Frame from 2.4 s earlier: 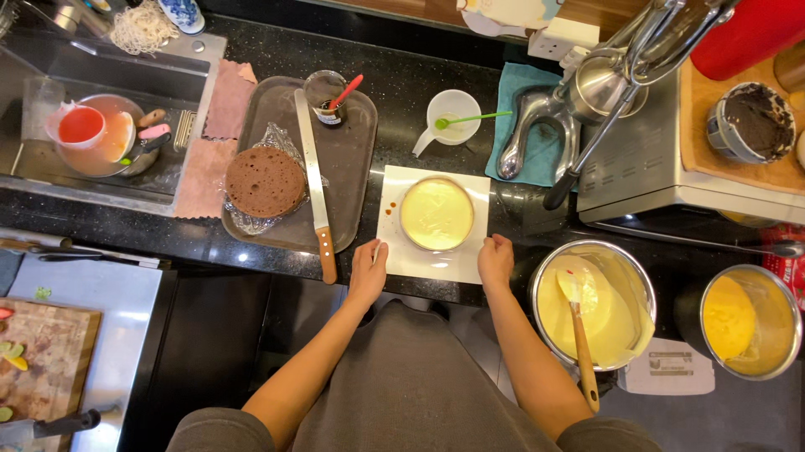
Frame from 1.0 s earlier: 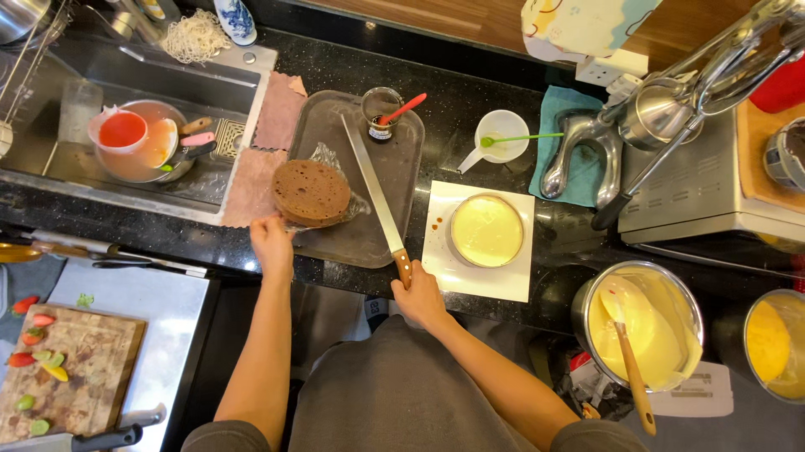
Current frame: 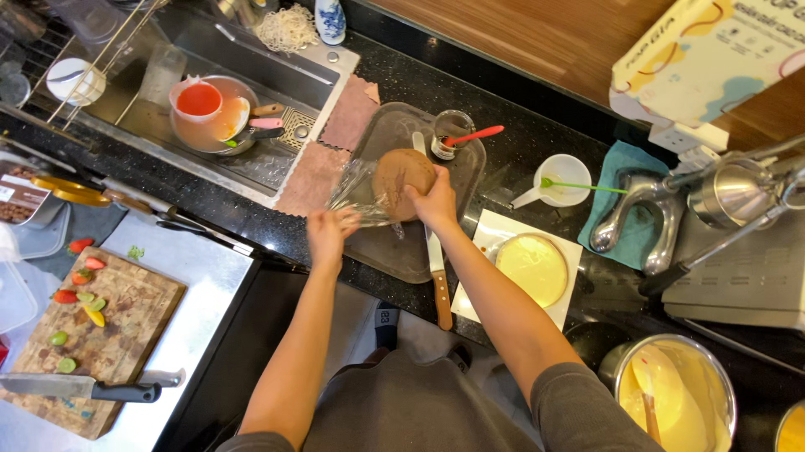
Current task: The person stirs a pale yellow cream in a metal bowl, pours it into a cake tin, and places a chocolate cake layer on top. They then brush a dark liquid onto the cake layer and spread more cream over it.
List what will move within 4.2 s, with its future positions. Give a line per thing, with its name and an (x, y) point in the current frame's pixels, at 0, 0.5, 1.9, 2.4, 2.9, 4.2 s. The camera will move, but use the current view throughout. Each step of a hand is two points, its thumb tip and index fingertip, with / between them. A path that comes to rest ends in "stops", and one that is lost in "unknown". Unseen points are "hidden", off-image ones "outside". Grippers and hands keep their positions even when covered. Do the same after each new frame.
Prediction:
thick round chocolate sponge cake: (404, 183) (437, 171) (378, 208) (383, 207) (374, 203) (379, 220)
clear plastic wrap: (361, 197) (364, 215) (374, 234) stops
left hand: (328, 212)/(328, 209) (338, 242)/(332, 246) (408, 240)/(366, 182) (405, 238)/(381, 169) (363, 202)/(376, 197) (397, 233)/(400, 200)
right hand: (405, 187)/(432, 167) (435, 172)/(467, 152) (420, 326)/(429, 330) (424, 323)/(431, 322) (417, 329)/(423, 330) (402, 319)/(402, 328)

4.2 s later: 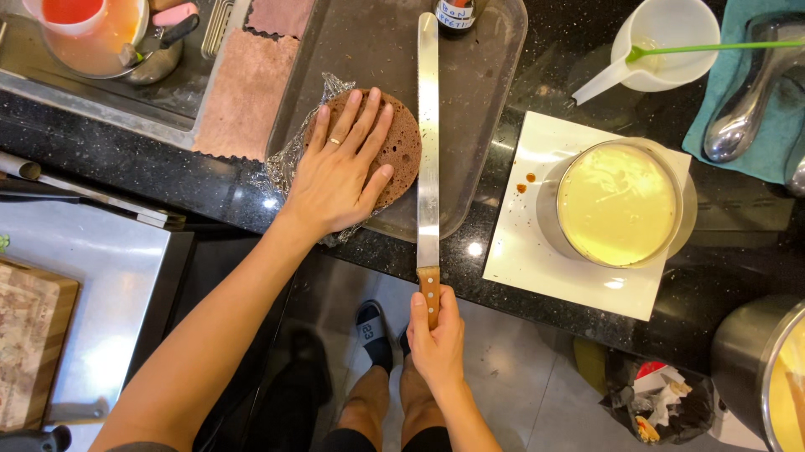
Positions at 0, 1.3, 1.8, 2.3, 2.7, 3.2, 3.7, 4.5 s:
long serrated knife with wooden handle: (429, 173) (384, 179) (368, 212) (350, 181) (354, 227) (326, 174) (335, 204) (421, 105)
left hand: (390, 166)/(389, 106) (389, 165)/(390, 109) (387, 161)/(386, 106) (285, 141)/(288, 102) (340, 149)/(298, 101) (278, 129)/(270, 99) (263, 134)/(272, 101) (341, 175)/(296, 134)
right hand: (417, 296)/(419, 308) (382, 306)/(387, 319) (366, 334)/(371, 342) (352, 306)/(358, 315) (350, 350)/(358, 361) (326, 288)/(334, 297) (337, 320)/(347, 331) (432, 218)/(443, 226)

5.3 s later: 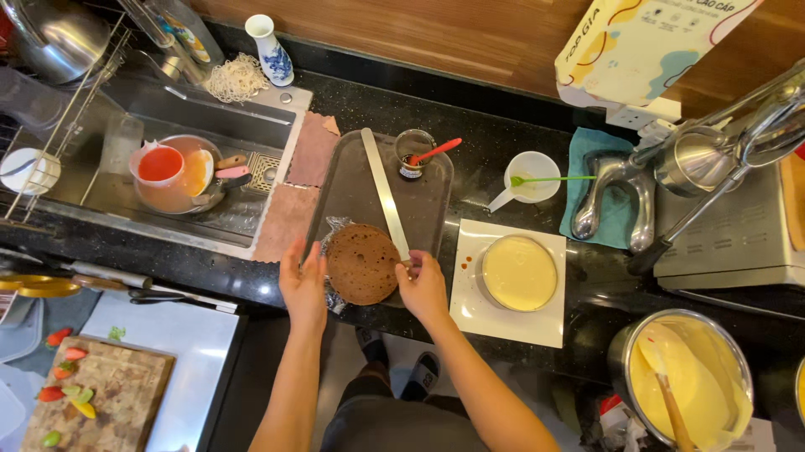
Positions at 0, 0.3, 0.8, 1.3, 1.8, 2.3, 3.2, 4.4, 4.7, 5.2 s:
thin chocolate cake layer: hidden hidden (360, 262) (458, 260) (525, 264) (531, 270) (528, 266) (521, 267) (521, 267) (527, 269)
left hand: (314, 259)/(302, 240) (318, 260)/(292, 207) (299, 256)/(289, 249) (433, 267)/(420, 236) (508, 266)/(495, 243) (527, 271)/(502, 247) (534, 299)/(527, 261) (510, 294)/(522, 255) (514, 289)/(525, 253) (516, 284)/(516, 251)
right hand: (397, 266)/(412, 255) (388, 246)/(395, 233) (358, 262)/(370, 236) (471, 252)/(479, 233) (543, 256)/(554, 244) (550, 266)/(555, 249) (553, 283)/(550, 264) (537, 285)/(532, 254) (538, 283)/(532, 252) (591, 274)/(585, 252)

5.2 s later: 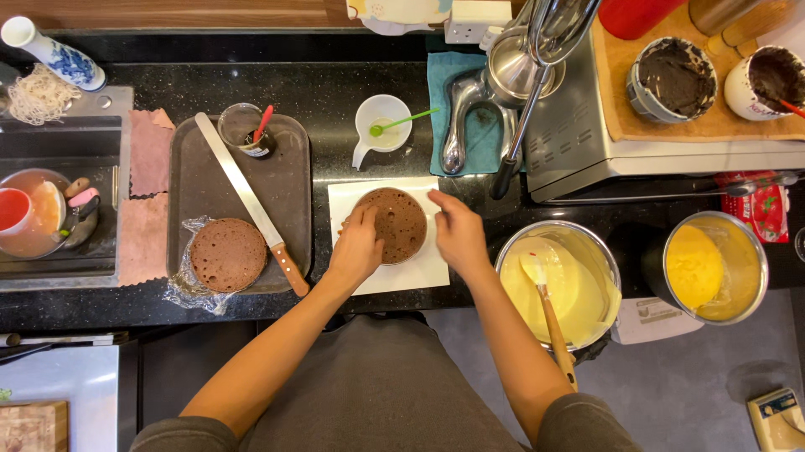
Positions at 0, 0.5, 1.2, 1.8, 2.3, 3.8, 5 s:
small labelled glass of dark liquid: (247, 129) (247, 129) (247, 129) (247, 129) (247, 129) (315, 223) (343, 212)
red silicone pastry brush: (262, 123) (262, 123) (262, 123) (262, 123) (262, 123) (343, 216) (427, 218)
left hand: (380, 243)/(375, 209) (401, 245)/(409, 220) (396, 252)/(408, 236) (308, 216)/(304, 194) (254, 239)/(245, 228) (330, 236)/(303, 196) (350, 232)/(336, 188)
right hand: (439, 216)/(428, 196) (455, 229)/(453, 216) (450, 240)/(449, 227) (374, 244)/(362, 231) (368, 248)/(366, 240) (334, 216)/(326, 213) (443, 225)/(434, 225)

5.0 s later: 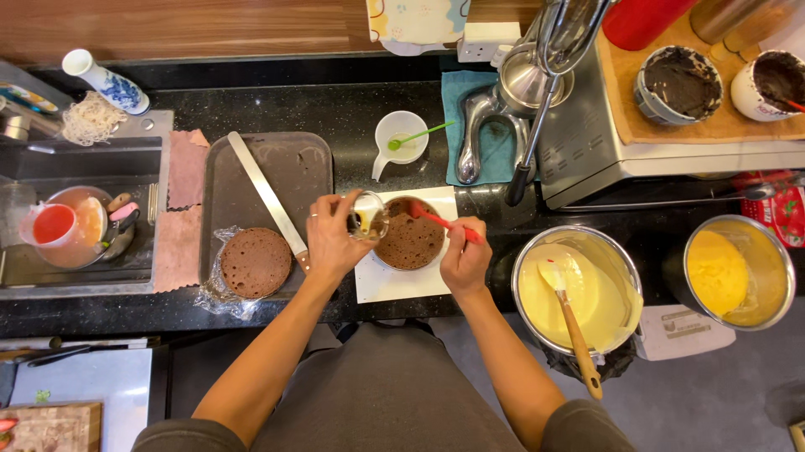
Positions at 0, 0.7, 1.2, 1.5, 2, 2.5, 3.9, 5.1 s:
small labelled glass of dark liquid: (365, 216) (372, 212) (376, 217) (394, 224) (363, 213) (385, 223) (383, 218) (359, 217)
red silicone pastry brush: (444, 222) (458, 220) (440, 231) (421, 226) (435, 219) (406, 224) (451, 227) (441, 214)
left hand: (371, 235)/(359, 193) (380, 230)/(366, 189) (381, 236)/(370, 192) (402, 244)/(393, 199) (368, 233)/(357, 191) (390, 243)/(383, 197) (389, 235)/(382, 194) (368, 232)/(352, 192)
right hand: (461, 225)/(452, 226) (491, 217)/(475, 217) (454, 237)/(446, 238) (436, 217)/(422, 223) (458, 211)/(450, 216) (417, 221)/(407, 228) (484, 221)/(466, 226) (469, 204)/(456, 211)

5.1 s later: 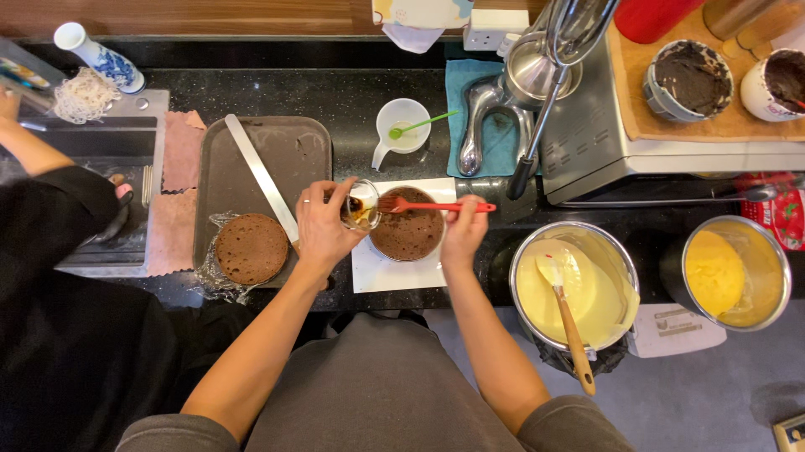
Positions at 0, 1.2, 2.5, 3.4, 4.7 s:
small labelled glass of dark liquid: (358, 206) (353, 204) (341, 207) (347, 210) (346, 210)
red silicone pastry brush: (441, 206) (437, 212) (431, 216) (429, 221) (431, 233)
left hand: (367, 222)/(352, 181) (358, 222)/(346, 178) (346, 226)/(334, 182) stops
right hand: (471, 196)/(457, 203) (464, 204)/(453, 210) (449, 209)/(440, 217) (449, 210)/(439, 218) (449, 228)/(440, 233)

